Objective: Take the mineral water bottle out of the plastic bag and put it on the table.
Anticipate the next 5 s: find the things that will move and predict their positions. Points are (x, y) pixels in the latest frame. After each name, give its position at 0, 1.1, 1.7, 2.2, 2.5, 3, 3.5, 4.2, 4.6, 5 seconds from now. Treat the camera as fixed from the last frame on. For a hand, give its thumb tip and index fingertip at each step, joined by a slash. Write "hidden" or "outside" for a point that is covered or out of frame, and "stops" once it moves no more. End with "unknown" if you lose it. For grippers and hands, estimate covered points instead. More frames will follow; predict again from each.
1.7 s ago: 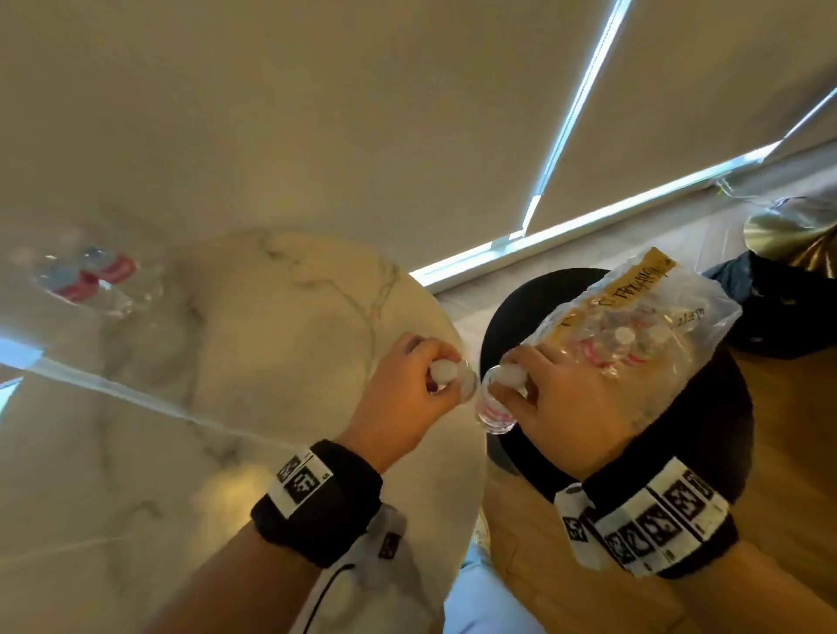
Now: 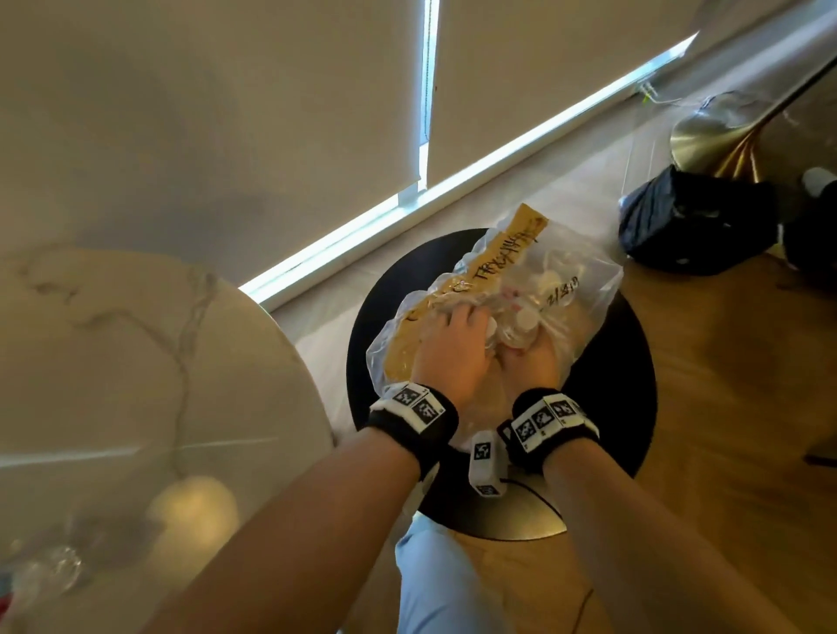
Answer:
small water bottle with red label: (485, 329) outside outside stops
small water bottle with red label: (519, 325) outside outside stops
small water bottle with red label: hidden (436, 341) (436, 341) (443, 326) (448, 327) (326, 516) outside outside stops
small water bottle with red label: hidden (479, 334) (479, 334) (481, 314) (484, 313) (401, 463) outside outside stops
left hand: (490, 346)/(482, 312) outside outside (474, 372)/(461, 339) (467, 337)/(449, 322) (362, 543)/(337, 467) outside outside (404, 461)/(406, 453) (509, 293)/(506, 295)
right hand: (500, 343)/(520, 327) outside (313, 485)/(334, 481) (470, 327)/(484, 318) (467, 329)/(482, 321) (383, 503)/(401, 437) outside outside/(221, 592) (476, 357)/(477, 359) (522, 305)/(518, 313)

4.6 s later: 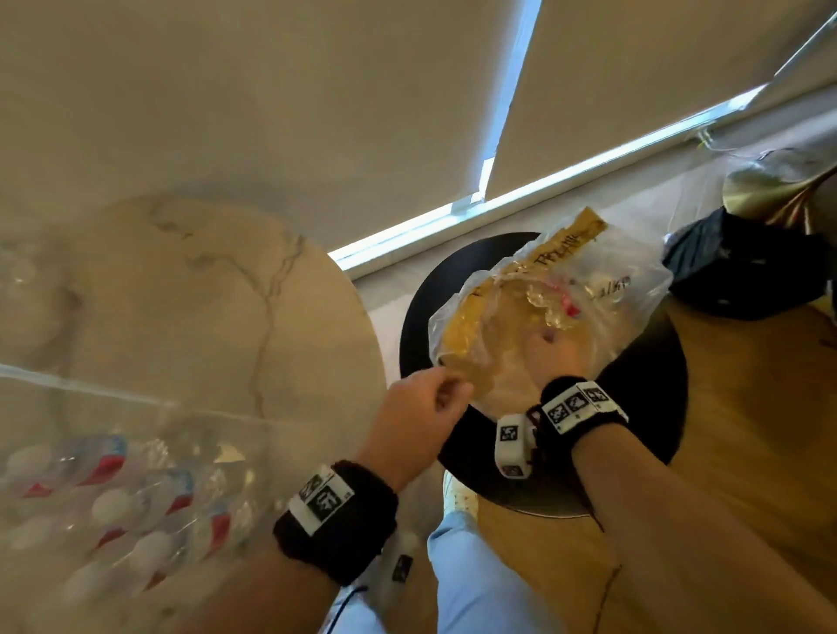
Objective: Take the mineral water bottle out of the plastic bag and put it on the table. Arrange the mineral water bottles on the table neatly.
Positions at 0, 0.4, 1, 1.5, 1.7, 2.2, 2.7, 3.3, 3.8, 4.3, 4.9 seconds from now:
small water bottle with red label: (29, 478) (29, 478) (29, 478) (29, 478) (29, 478) (29, 478) (29, 478) (12, 472) outside (42, 240) (31, 220)
small water bottle with red label: (84, 461) (84, 461) (84, 461) (84, 461) (84, 461) (84, 461) (84, 461) (92, 448) (49, 247) (44, 217) (35, 211)
small water bottle with red and blue label: hidden hidden (525, 349) (490, 352) (431, 347) (278, 386) (240, 398) stops
small water bottle with red label: hidden hidden (557, 343) (533, 353) (528, 347) (335, 367) (264, 389) stops
clear plastic bag with yellow stripe: (543, 314) (554, 317) (537, 347) (525, 320) stops
left hand: (472, 387)/(470, 386) (566, 280)/(561, 283) (523, 350)/(518, 347) (526, 368)/(502, 318) (470, 363)/(435, 314) (310, 390)/(277, 377) (235, 426)/(201, 395) outside outside outside outside
right hand: (530, 330)/(529, 335) (575, 293)/(569, 303) (543, 357)/(544, 355) (523, 379)/(512, 319) (514, 384)/(501, 330) (316, 405)/(323, 355) (254, 417)/(265, 327) (2, 494)/(13, 451) outside outside outside

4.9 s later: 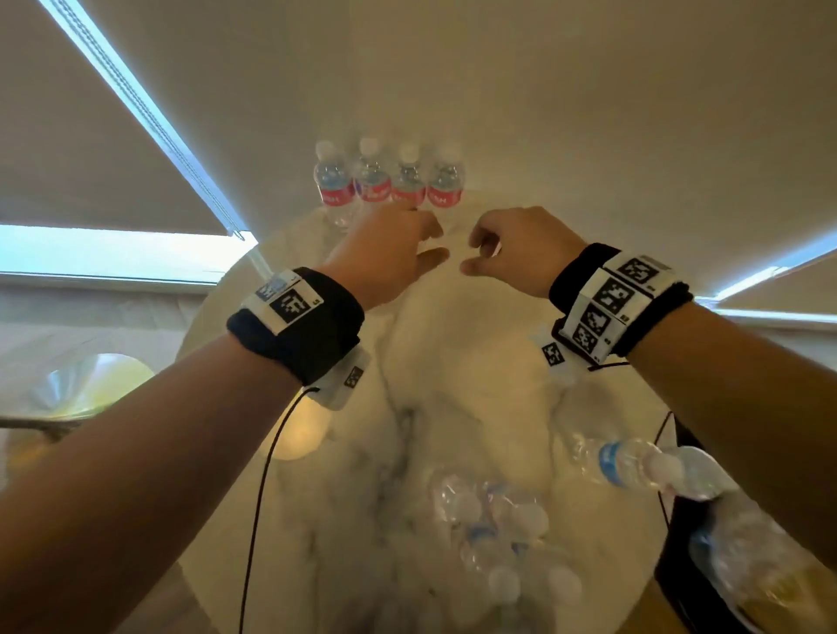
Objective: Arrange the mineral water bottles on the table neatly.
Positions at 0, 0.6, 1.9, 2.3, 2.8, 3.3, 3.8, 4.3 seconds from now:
small water bottle with red label: (456, 499) (471, 512) (338, 221) (332, 208) stops
small water bottle with red label: (515, 511) (517, 512) (372, 213) stops
small water bottle with red label: (490, 560) (490, 560) (490, 560) (490, 560) (502, 586) (433, 394) (413, 223) (414, 219)
small water bottle with red label: (549, 573) (549, 573) (549, 573) (549, 573) (545, 579) (480, 386) (449, 225) (445, 222)
left hand: (444, 253)/(435, 235) (476, 545)/(487, 502) (342, 194)/(330, 173) (387, 297)/(382, 271) outside/(538, 595) (453, 386)/(446, 359) (421, 198)/(411, 190) (430, 195)/(416, 180)
right hand: (459, 268)/(474, 251) (521, 563)/(508, 513) (367, 205)/(357, 165) (447, 375)/(449, 340) outside/(541, 592) (480, 376)/(490, 358) (448, 204)/(453, 191) (448, 215)/(469, 200)

